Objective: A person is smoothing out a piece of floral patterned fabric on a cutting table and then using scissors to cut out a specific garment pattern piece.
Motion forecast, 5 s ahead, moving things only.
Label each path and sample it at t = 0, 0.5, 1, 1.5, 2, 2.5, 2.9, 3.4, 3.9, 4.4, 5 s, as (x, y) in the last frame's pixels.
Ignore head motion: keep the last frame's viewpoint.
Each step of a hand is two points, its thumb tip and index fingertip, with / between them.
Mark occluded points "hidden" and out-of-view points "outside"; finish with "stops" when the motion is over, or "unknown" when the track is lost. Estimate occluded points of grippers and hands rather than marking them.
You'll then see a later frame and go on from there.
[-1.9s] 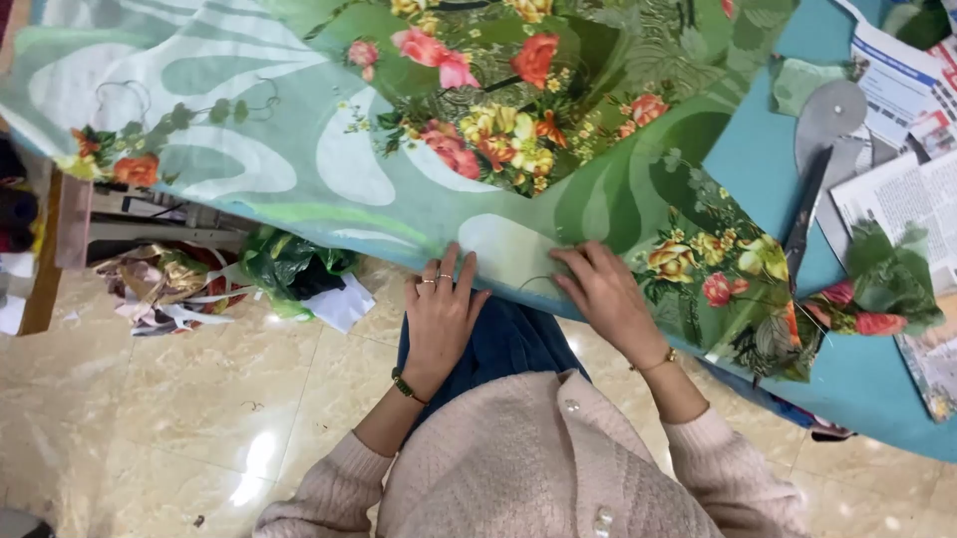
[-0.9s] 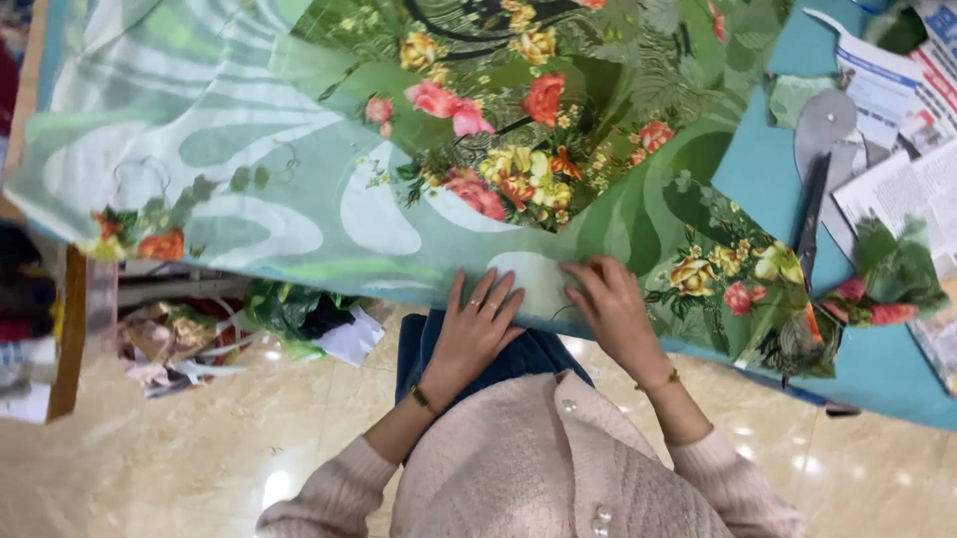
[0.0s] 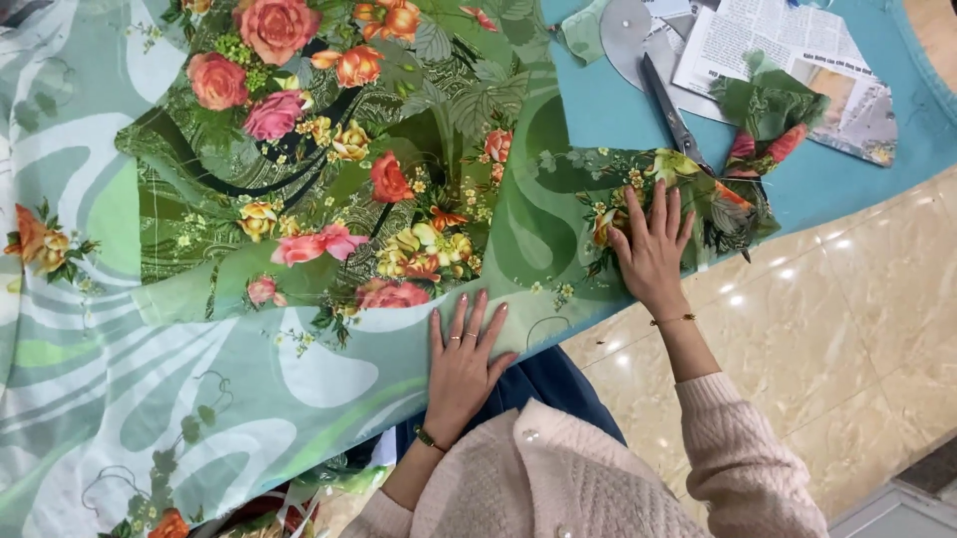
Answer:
dark green floral cut fabric piece: (351, 146) (351, 146) (351, 146) (353, 149) (426, 137) (435, 130) (441, 133) (465, 225) (508, 386) (478, 364) (333, 35)
left hand: (517, 351)/(506, 304) (479, 337)/(466, 307) (167, 302)/(132, 323) (194, 256)/(189, 265) (501, 271)/(481, 243) (490, 267)/(479, 229) (489, 262)/(481, 223) (407, 383)/(462, 347) outside/(279, 492) (169, 529)/(185, 479) outside
right hand: (608, 226)/(627, 187) (569, 207)/(587, 162) (423, 272)/(397, 240) (413, 284)/(384, 243) (525, 215)/(503, 232) (535, 213)/(517, 216) (532, 235)/(519, 228) (498, 299)/(511, 225) (715, 323)/(707, 313) (700, 215)/(672, 209) outside

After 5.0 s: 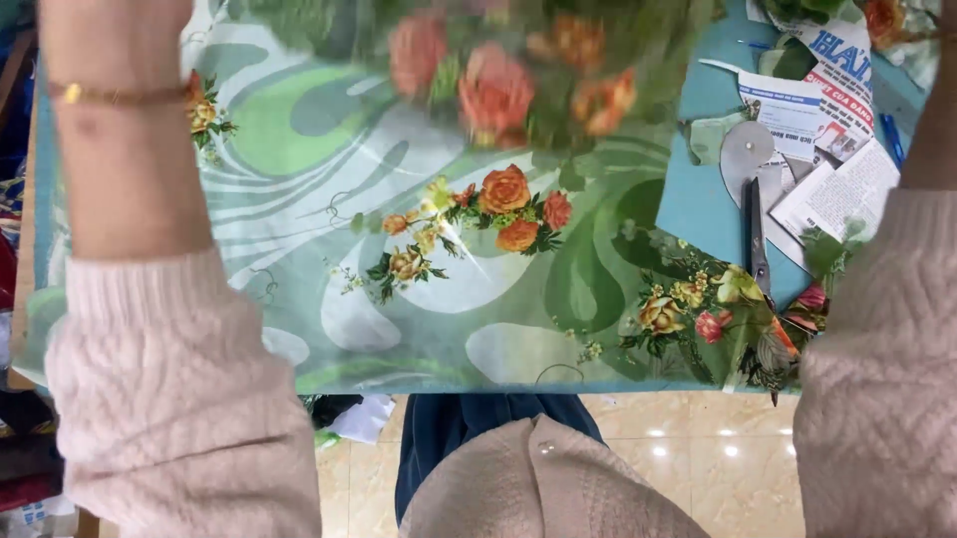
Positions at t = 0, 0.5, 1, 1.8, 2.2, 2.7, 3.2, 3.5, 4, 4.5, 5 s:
dark green floral cut fabric piece: (508, 52) (502, 67) (499, 110) (498, 116) (478, 177) (475, 194) (472, 197) (460, 197) (513, 67) (437, 199) (447, 232)
left hand: outside (293, 167)/(297, 164) (315, 232)/(311, 243) (265, 215)/(222, 228) (245, 308)/(243, 301) (268, 316)/(264, 322) (243, 322)/(237, 321) (246, 278)/(218, 283) (68, 141)/(61, 118) (221, 324)/(216, 330) (256, 341)/(253, 342)
right hand: outside/(852, 11) (685, 175)/(671, 154) (615, 244)/(627, 202) (740, 145)/(739, 145) (693, 279)/(695, 269) (659, 305)/(676, 302) (681, 311)/(691, 316) (682, 269)/(687, 268) (820, 153)/(806, 141) (707, 290)/(716, 284) (679, 318)/(685, 313)

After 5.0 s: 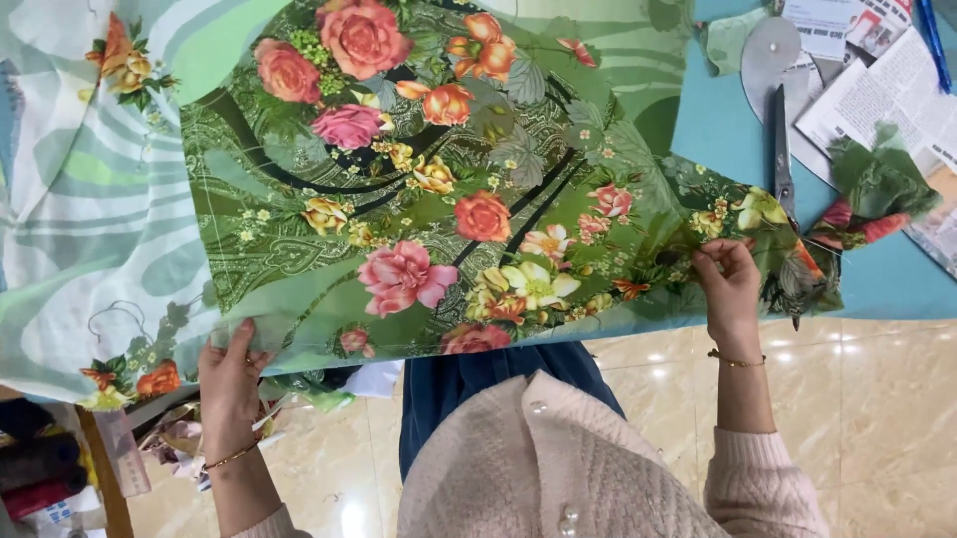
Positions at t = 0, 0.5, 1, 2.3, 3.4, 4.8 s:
dark green floral cut fabric piece: (441, 182) (438, 153) (443, 66) (467, 160) (460, 175) (464, 175)
left hand: (249, 322)/(247, 323) (155, 135)/(153, 144) (93, 187)/(79, 187) (262, 322)/(258, 325) (237, 332)/(228, 362) (263, 129)/(247, 134)
right hand: (699, 252)/(705, 246) (745, 102)/(760, 101) (858, 124)/(878, 125) (694, 275)/(705, 263) (696, 270)/(711, 274) outside

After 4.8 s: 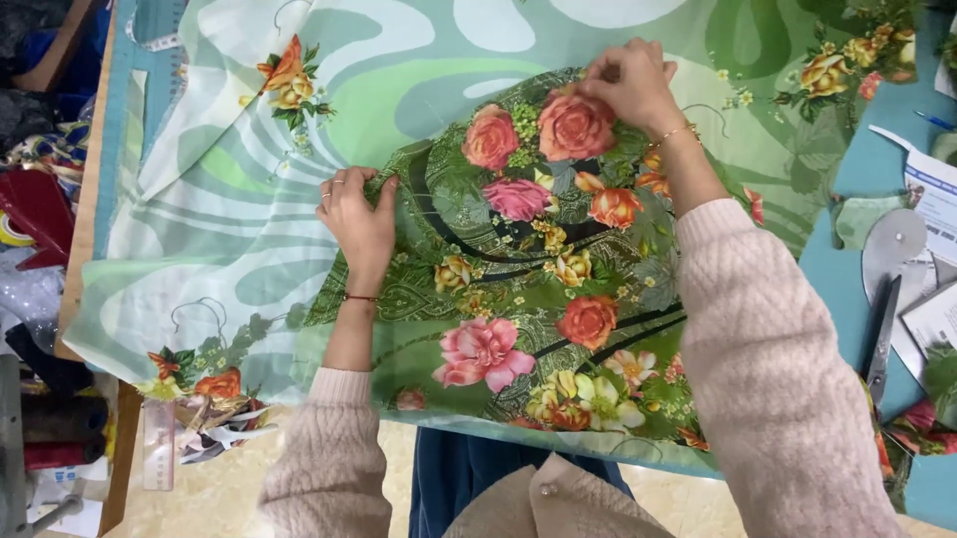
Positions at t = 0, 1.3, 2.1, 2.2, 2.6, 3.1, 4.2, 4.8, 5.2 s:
dark green floral cut fabric piece: (565, 272) (562, 282) (565, 295) (566, 293) (567, 301) (566, 279) (560, 239) (565, 249) (578, 274)
left hand: (394, 178)/(377, 179) (562, 450)/(552, 426) (542, 476)/(532, 435) (540, 471)/(536, 432) (543, 456)/(555, 444) (429, 230)/(411, 211) (400, 132)/(383, 121) (344, 360)/(300, 329) (329, 374)/(318, 348)
right hand: (576, 83)/(589, 83) (572, 65)/(579, 41) (641, 434)/(627, 416) (644, 421)/(634, 411) (650, 406)/(638, 400) (665, 185)/(667, 171) (618, 57)/(631, 38) (772, 411)/(783, 400) (771, 419)/(771, 426)

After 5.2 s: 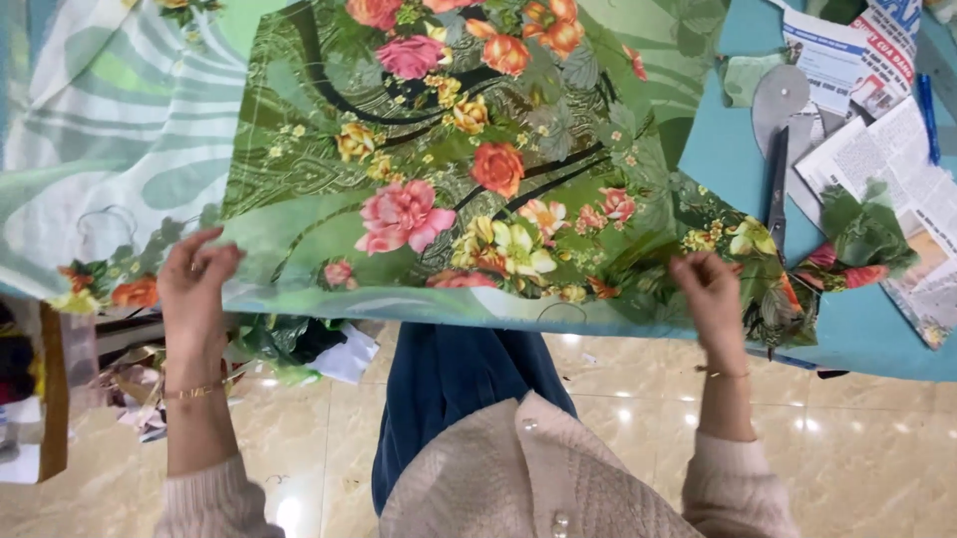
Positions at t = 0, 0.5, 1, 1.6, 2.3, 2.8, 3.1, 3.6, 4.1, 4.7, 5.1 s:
dark green floral cut fabric piece: (470, 131) (458, 145) (456, 84) (462, 127) (471, 159) (467, 160) (463, 159) (474, 122) outside (474, 116) (467, 118)
left hand: (235, 254)/(221, 230) (499, 297)/(466, 232) (233, 126)/(248, 125) (292, 277)/(290, 268) (272, 271)/(264, 254) (267, 206)/(253, 205) (211, 231)/(217, 236) (176, 81)/(202, 62) outside (190, 206)/(207, 198) (240, 218)/(226, 228)
right hand: (674, 265)/(675, 271) (700, 87)/(713, 95) outside/(833, 0) (711, 285)/(711, 270) (668, 290)/(683, 270) (671, 280)/(678, 279) (694, 276)/(700, 280) (724, 163)/(729, 159) unknown

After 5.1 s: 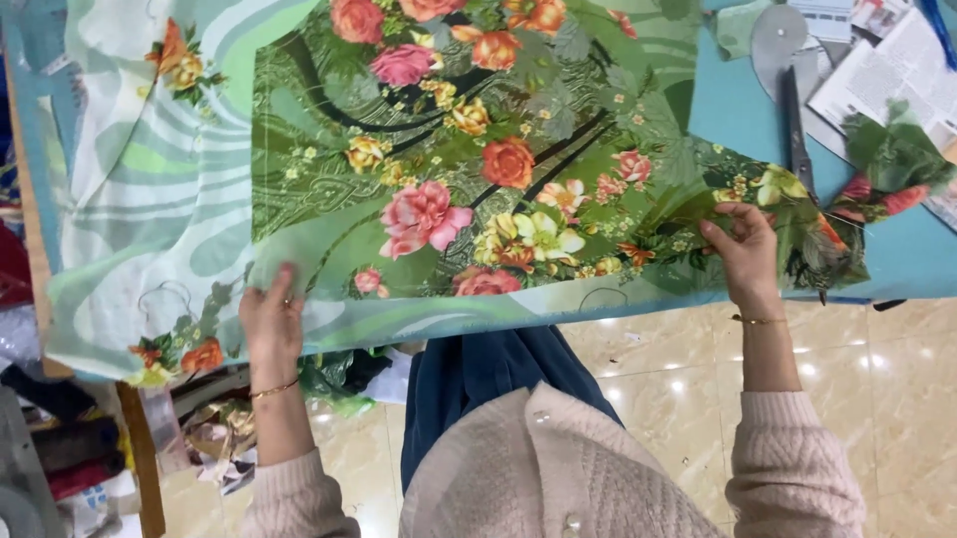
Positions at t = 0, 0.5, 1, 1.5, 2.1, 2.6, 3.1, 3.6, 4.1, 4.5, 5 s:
dark green floral cut fabric piece: (473, 131) (482, 148) (480, 152) (481, 153) (482, 153) (480, 152) (478, 154) (472, 156) (475, 153) (488, 150) (495, 149)
left hand: (282, 270)/(270, 281) (295, 290)/(260, 291) (293, 304)/(261, 310) (326, 310)/(291, 306) (436, 313)/(416, 295) (333, 305)/(311, 303) (308, 293)/(297, 304) (303, 296)/(275, 293) (378, 304)/(362, 288) (467, 308)/(481, 294) (498, 303)/(492, 296)
right hand: (703, 222)/(717, 209) (721, 244)/(732, 233) (743, 242)/(755, 228) (707, 261)/(715, 235) (651, 282)/(643, 256) (566, 305)/(548, 283) (586, 293)/(556, 279) (559, 304)/(533, 288) (619, 318)/(596, 296) (726, 246)/(743, 237) (728, 246)/(734, 252)

